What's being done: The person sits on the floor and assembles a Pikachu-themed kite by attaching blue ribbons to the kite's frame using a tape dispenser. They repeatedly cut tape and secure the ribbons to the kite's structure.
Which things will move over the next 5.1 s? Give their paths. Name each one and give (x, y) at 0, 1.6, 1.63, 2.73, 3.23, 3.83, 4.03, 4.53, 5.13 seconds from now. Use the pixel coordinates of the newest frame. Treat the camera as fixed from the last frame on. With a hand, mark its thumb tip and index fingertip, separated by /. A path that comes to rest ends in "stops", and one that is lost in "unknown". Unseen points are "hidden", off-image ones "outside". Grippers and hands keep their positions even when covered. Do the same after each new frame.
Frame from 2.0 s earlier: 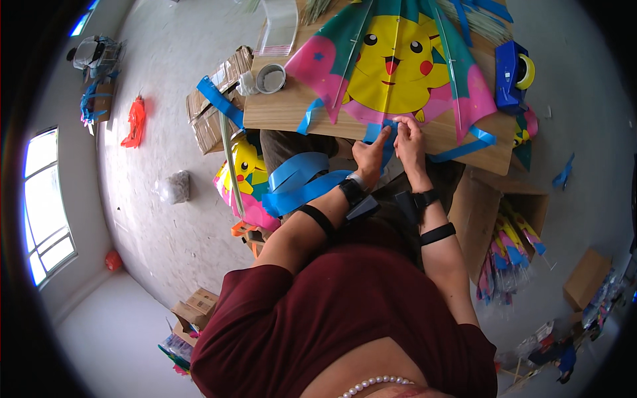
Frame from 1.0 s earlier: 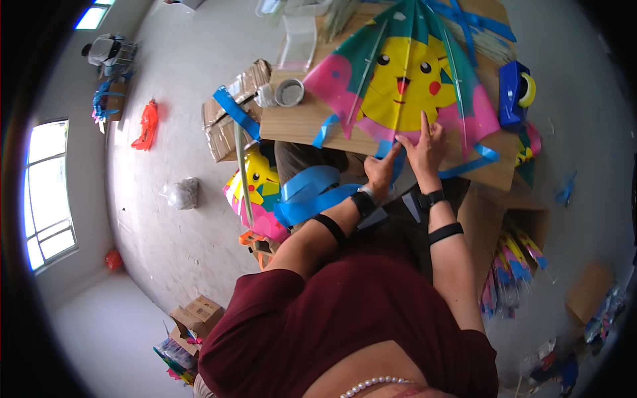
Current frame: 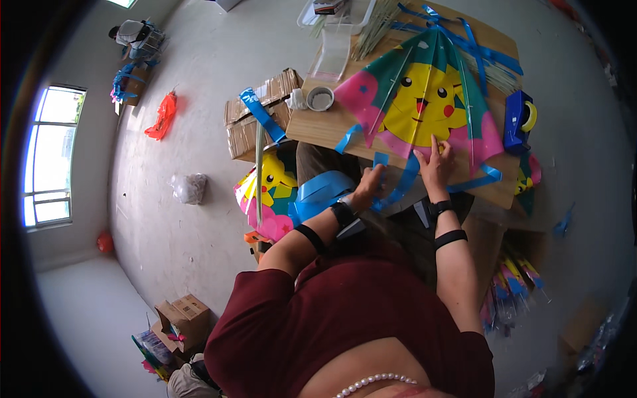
blue ribbon tail: (380, 161) (395, 159) stops
right hand: (417, 152)/(434, 136) (410, 174)/(403, 156) (411, 174)/(403, 156) unknown

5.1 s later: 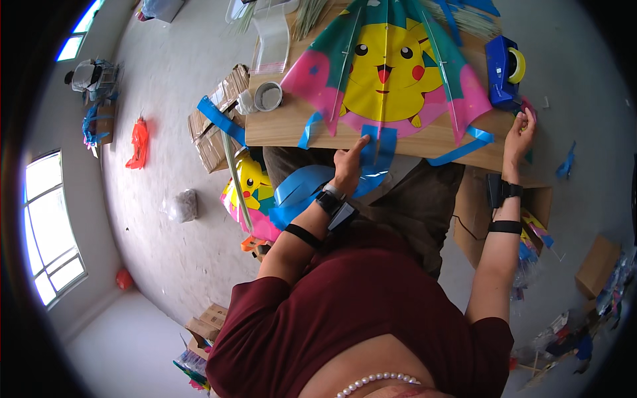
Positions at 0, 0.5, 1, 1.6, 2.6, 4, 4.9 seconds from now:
piece of clear tape: hidden hidden (512, 99) (513, 101) (508, 118) (376, 126) (374, 125)
right hand: (518, 113)/(524, 108) (520, 97)/(520, 97) (517, 95)/(513, 97) (521, 102)/(518, 102) (513, 121)/(510, 118) (383, 124)/(373, 127) (377, 127)/(374, 129)

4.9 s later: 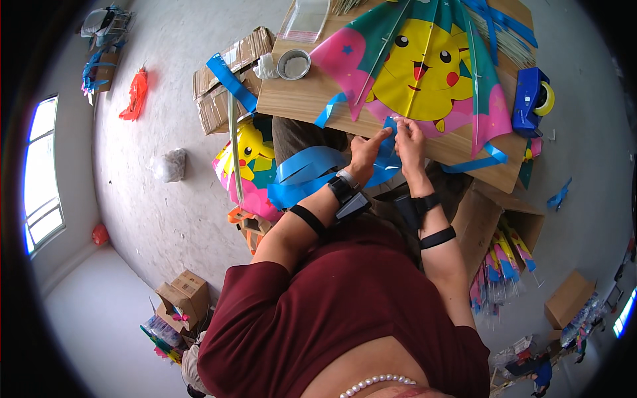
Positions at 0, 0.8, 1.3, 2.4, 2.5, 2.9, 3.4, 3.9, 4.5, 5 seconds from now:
left hand: (388, 130)/(386, 130) (387, 130)/(386, 129) (386, 129)/(384, 129) (390, 125)/(384, 125) (389, 125)/(384, 126) (389, 125)/(382, 124) (389, 126)/(384, 119) (390, 121)/(384, 119) (393, 118)/(390, 121) (388, 126)/(381, 102)
right hand: (399, 121)/(394, 122) (394, 124)/(396, 120) (392, 124)/(396, 121) (402, 125)/(404, 115) (410, 121)/(417, 107) (393, 117)/(422, 92) (390, 111)/(424, 91) (395, 106)/(423, 91) (409, 106)/(428, 91) (474, 188)/(487, 177)

